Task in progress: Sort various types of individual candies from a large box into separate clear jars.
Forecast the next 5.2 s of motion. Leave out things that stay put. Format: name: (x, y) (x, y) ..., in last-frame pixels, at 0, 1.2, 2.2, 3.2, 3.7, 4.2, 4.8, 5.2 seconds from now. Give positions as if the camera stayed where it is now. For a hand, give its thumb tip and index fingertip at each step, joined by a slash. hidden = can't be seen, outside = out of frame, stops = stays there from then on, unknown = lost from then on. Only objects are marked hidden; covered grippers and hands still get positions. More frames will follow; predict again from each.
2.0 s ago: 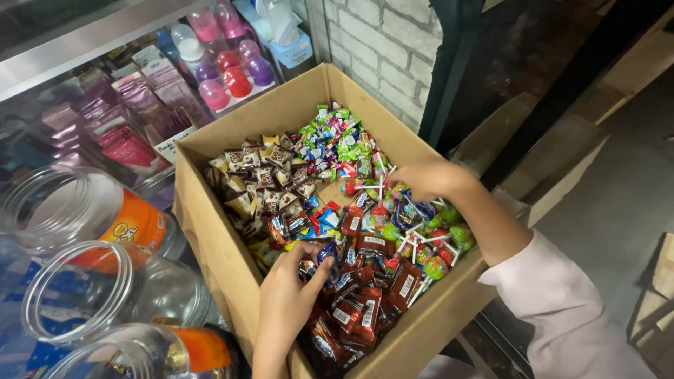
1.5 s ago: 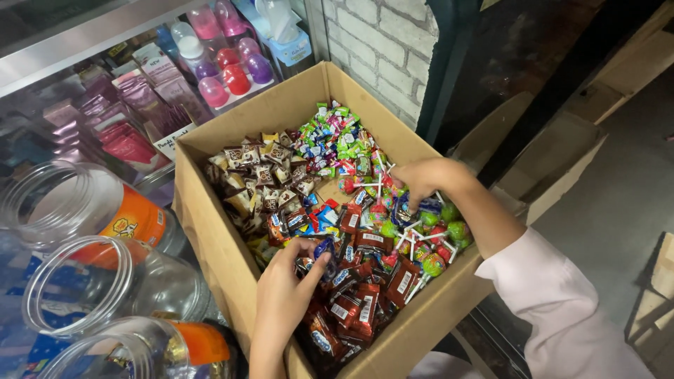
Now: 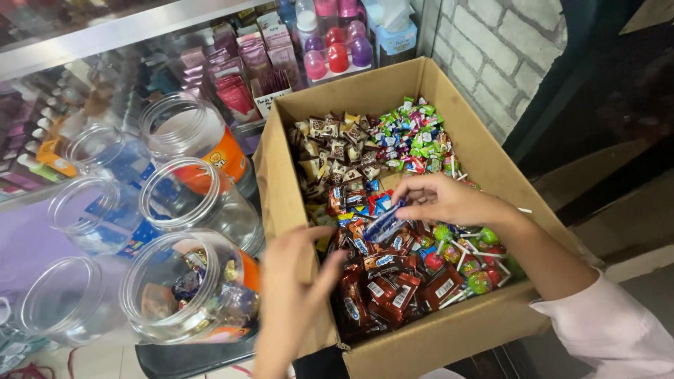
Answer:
dark gold-patterned candy: hidden hidden (441, 206) (408, 235) (388, 222) (194, 257) (194, 257) hidden
blue foil-wrapped candy: hidden hidden (469, 226) (469, 226) (410, 204) (390, 202) (379, 220) (172, 258)
left hand: (337, 255)/(322, 232) (370, 238)/(358, 214) (401, 241)/(392, 222) (399, 246)/(393, 229) (382, 237)/(374, 219) (171, 288)/(128, 286) (366, 237)/(360, 224) (179, 282)/(157, 275)
right hand: (402, 216)/(395, 209) (429, 204)/(423, 198) (443, 219)/(445, 204) (473, 214)/(456, 216) (417, 213)/(414, 198) (398, 209)/(400, 195) (397, 225)/(387, 206) (400, 206)/(391, 199)

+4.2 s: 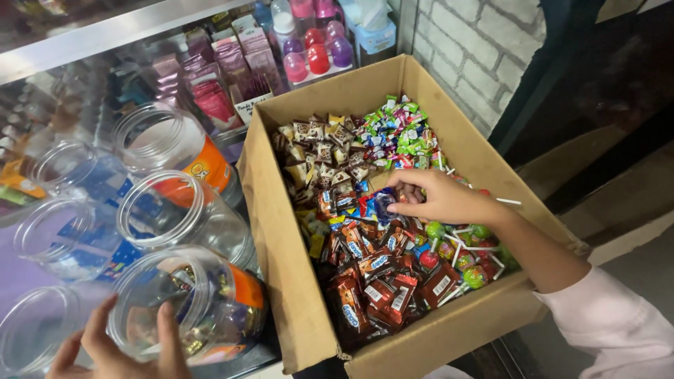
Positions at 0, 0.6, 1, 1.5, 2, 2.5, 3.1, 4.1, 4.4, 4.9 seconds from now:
blue foil-wrapped candy: (383, 204) (374, 224) (161, 279) (180, 306) hidden hidden hidden hidden hidden hidden
blue foil-wrapped candy: hidden hidden hidden hidden (449, 197) (401, 202) (390, 207) (172, 300) (172, 300) hidden
left hand: (161, 310)/(114, 312) (363, 243)/(355, 229) (169, 303)/(145, 299) (387, 245)/(378, 224) (396, 232)/(384, 218) (391, 225)/(382, 208) (380, 228)/(372, 219) (321, 251)/(306, 227) (353, 226)/(343, 206) (345, 223)/(337, 210)
right hand: (392, 211)/(393, 196) (393, 228)/(381, 208) (395, 208)/(385, 201) (447, 214)/(433, 205) (456, 208)/(441, 194) (408, 220)/(395, 204) (401, 222)/(385, 204) (392, 215)/(387, 207) (409, 247)/(409, 248) (405, 208)/(401, 205)

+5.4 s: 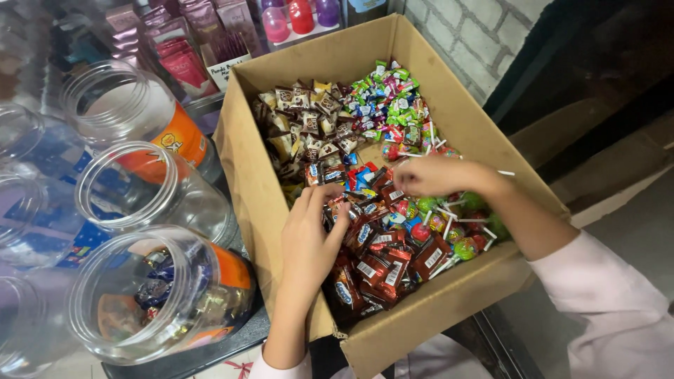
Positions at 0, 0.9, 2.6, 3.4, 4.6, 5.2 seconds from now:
brown wrapped mini chocolate bar: hidden hidden hidden hidden (349, 189) (304, 231)
left hand: (346, 205)/(338, 193) (347, 205)/(340, 195) (279, 262)/(267, 241) (342, 207)/(332, 185) (335, 206)/(323, 199) (287, 248)/(278, 245)
right hand: (401, 185)/(397, 185) (406, 184)/(404, 171) unknown

